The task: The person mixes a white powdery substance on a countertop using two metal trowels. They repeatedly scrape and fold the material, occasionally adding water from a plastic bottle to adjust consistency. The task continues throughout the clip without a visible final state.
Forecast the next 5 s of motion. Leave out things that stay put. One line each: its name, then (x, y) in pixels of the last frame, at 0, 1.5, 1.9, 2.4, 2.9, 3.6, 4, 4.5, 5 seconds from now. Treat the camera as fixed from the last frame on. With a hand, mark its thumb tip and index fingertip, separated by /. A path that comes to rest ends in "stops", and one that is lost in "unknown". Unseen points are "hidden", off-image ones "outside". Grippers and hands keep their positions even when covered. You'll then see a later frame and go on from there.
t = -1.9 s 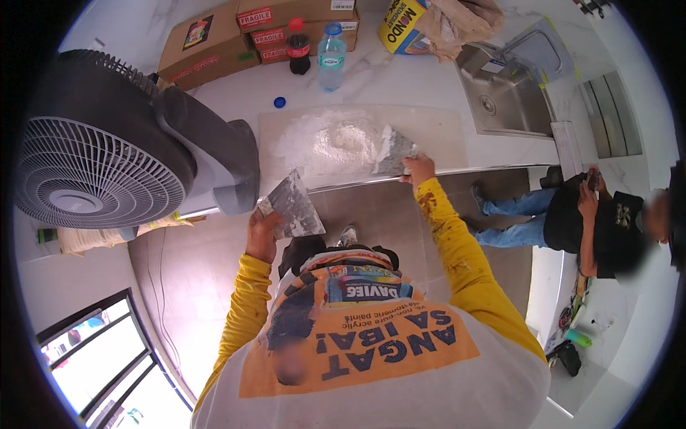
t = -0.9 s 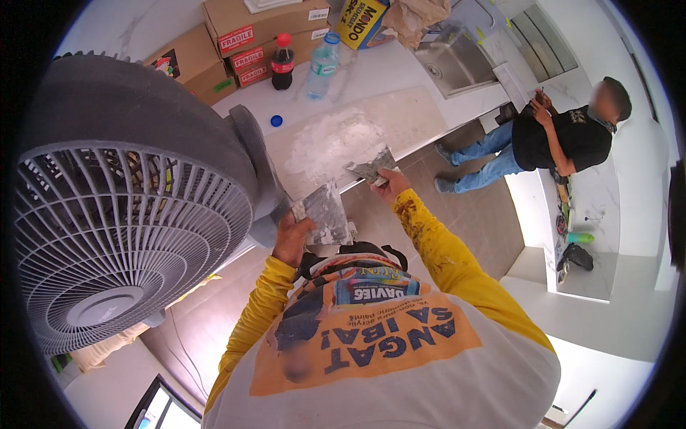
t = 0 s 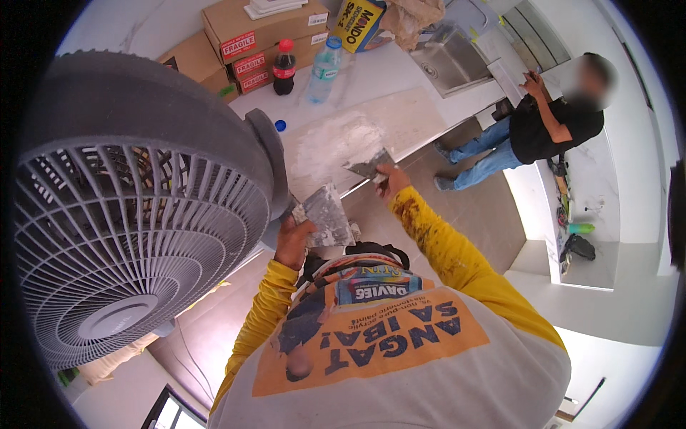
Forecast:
metal trowel: (325, 216) (321, 205) (336, 204) (354, 209) (351, 206) (331, 200) (326, 204) (344, 195) (338, 196)
metal trowel: (370, 165) (325, 130) (315, 150) (329, 143) (362, 124) (344, 127) (364, 121) (373, 114) (371, 119)
left hand: (312, 226)/(310, 205) (314, 219)/(310, 203) (340, 224)/(331, 210) (358, 227)/(347, 216) (354, 224)/(345, 209) (328, 217)/(326, 206) (321, 219)/(313, 201) (343, 211)/(340, 201) (336, 212)/(332, 200)
right hand: (378, 168)/(376, 168) (351, 123)/(341, 119) (326, 136)/(313, 143) (339, 131)/(328, 138) (383, 117)/(370, 116) (352, 133)/(345, 123) (384, 119)/(366, 122) (389, 126)/(376, 133) (385, 129)/(371, 134)

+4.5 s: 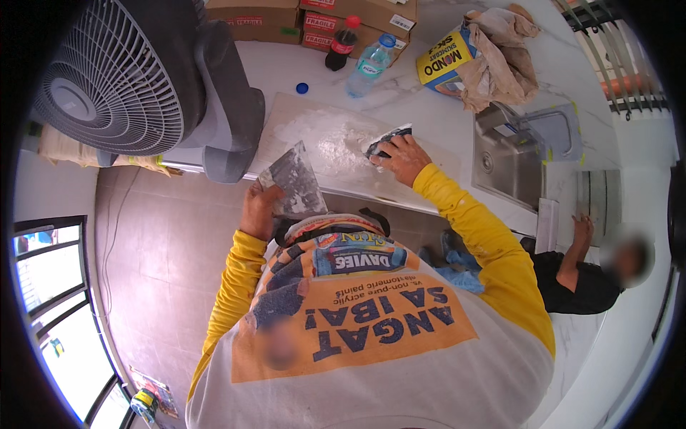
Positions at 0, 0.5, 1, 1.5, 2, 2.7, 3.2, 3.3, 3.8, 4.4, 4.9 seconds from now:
metal trowel: (293, 181) (288, 178) (282, 170) (279, 169) (288, 173) (296, 170) (298, 169) (301, 170) (310, 168) (333, 154) (334, 150)
metal trowel: (387, 140) (382, 143) (365, 143) (371, 142) (355, 138) (368, 144) (370, 136) (377, 141) (386, 146) (399, 144) (388, 150)
left hand: (278, 193)/(285, 183) (274, 189)/(280, 178) (264, 178)/(274, 163) (262, 177)/(272, 160) (268, 181)/(276, 168) (280, 186)/(285, 178) (280, 179)/(288, 166) (283, 182)/(289, 168) (289, 188)/(297, 167) (319, 149)/(323, 148) (321, 146)/(322, 146)
right hand: (393, 163)/(375, 160) (386, 162)/(371, 156) (372, 154)/(372, 151) (388, 149)/(383, 149) (369, 133)/(366, 132) (380, 157)/(366, 152) (380, 154)/(366, 149) (384, 159)/(371, 154) (394, 160)/(380, 156) (407, 154)/(404, 146) (384, 163)/(380, 164)

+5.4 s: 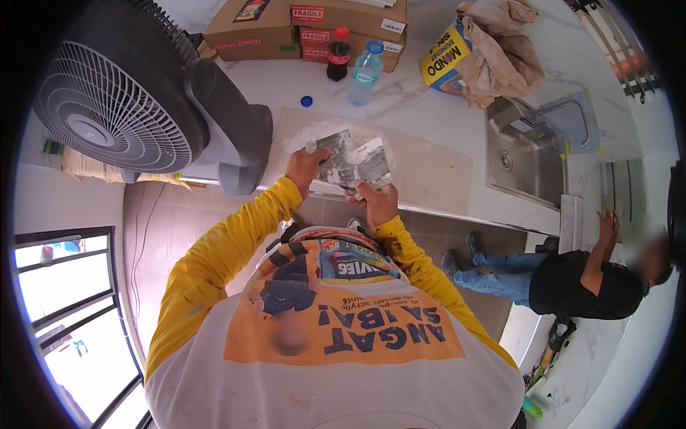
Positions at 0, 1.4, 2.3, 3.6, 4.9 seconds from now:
metal trowel: (334, 156) (333, 171) (345, 155) (297, 137) (297, 137)
metal trowel: (370, 166) (398, 143) (403, 183) (426, 171) (426, 171)
clear plastic water bottle: (366, 74) (366, 74) (366, 74) (364, 66) (325, 171)
left hand: (321, 167)/(328, 154) (326, 157)/(334, 157) (330, 143)/(335, 144) (375, 85)/(349, 65) (307, 198)/(300, 166)
right hand: (360, 182)/(358, 177) (407, 132)/(405, 132) (411, 172)/(410, 168) (439, 158)/(453, 145) (417, 176)/(429, 164)

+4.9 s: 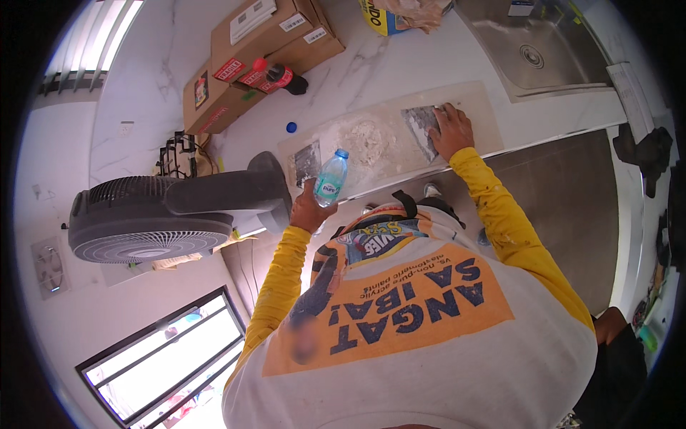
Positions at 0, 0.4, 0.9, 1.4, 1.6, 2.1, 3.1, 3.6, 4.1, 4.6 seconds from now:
metal trowel: (422, 129) (422, 129) (422, 129) (422, 129) (422, 129) (422, 129) (422, 129) (421, 125) (412, 108) (389, 130)
clear plastic water bottle: (330, 179) (330, 175) (331, 176) (331, 175) (332, 173) (333, 172) (335, 172) (320, 165) (276, 95) (302, 76)
left hand: (336, 205)/(317, 182) (333, 201)/(315, 178) (333, 203)/(315, 180) (332, 201)/(315, 177) (332, 200)/(315, 176) (332, 199)/(316, 174) (333, 199)/(317, 173) (328, 185)/(305, 161) (311, 101)/(282, 91) (332, 84)/(297, 73)

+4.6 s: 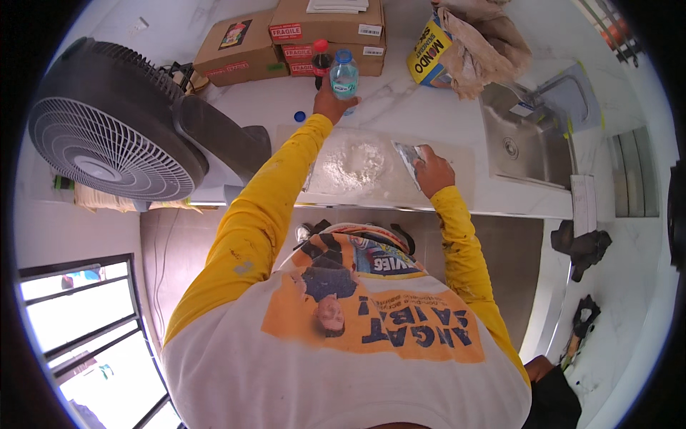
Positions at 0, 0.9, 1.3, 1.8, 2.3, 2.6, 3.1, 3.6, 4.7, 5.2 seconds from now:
metal trowel: (411, 161) (325, 171) (337, 150) (352, 133) (384, 142) (390, 152) (388, 181) (385, 167) (380, 157) (353, 186)
left hand: (359, 100)/(333, 75) (273, 263)/(271, 257) (266, 260)/(265, 254) (265, 255)/(264, 248) (260, 257)/(260, 250) (249, 248)/(250, 242) (235, 242)/(236, 236) (244, 248)/(245, 242) (257, 261)/(257, 255) (259, 263)/(259, 258)
right hand: (417, 162)/(420, 150) (339, 158)/(324, 164) (355, 143)/(339, 148) (366, 131)/(354, 130) (397, 150)/(390, 140) (398, 162)/(397, 148) (406, 192)/(403, 179) (406, 177)/(394, 170) (399, 160)/(389, 152) (367, 191)/(360, 183)

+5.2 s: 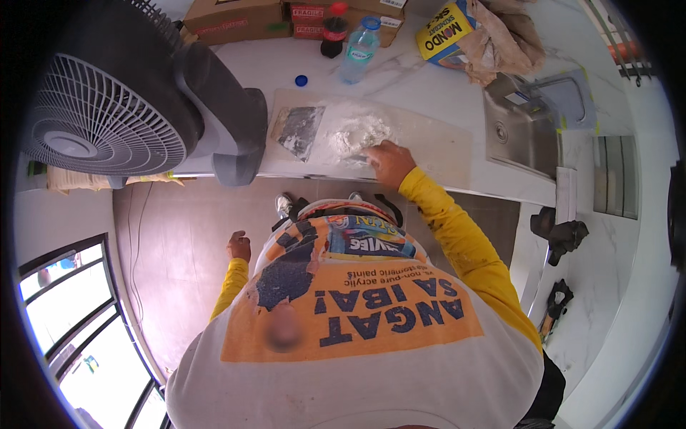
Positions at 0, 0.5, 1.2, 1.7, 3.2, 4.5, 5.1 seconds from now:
metal trowel: (358, 159) (366, 143) (370, 141) (363, 139) (320, 126) (365, 119) (372, 127)
right hand: (372, 164)/(364, 155) (378, 143)/(373, 133) (381, 142)/(378, 132) (373, 137)/(371, 127) (333, 121)/(322, 122) (386, 128)/(380, 119) (390, 128)/(383, 118)

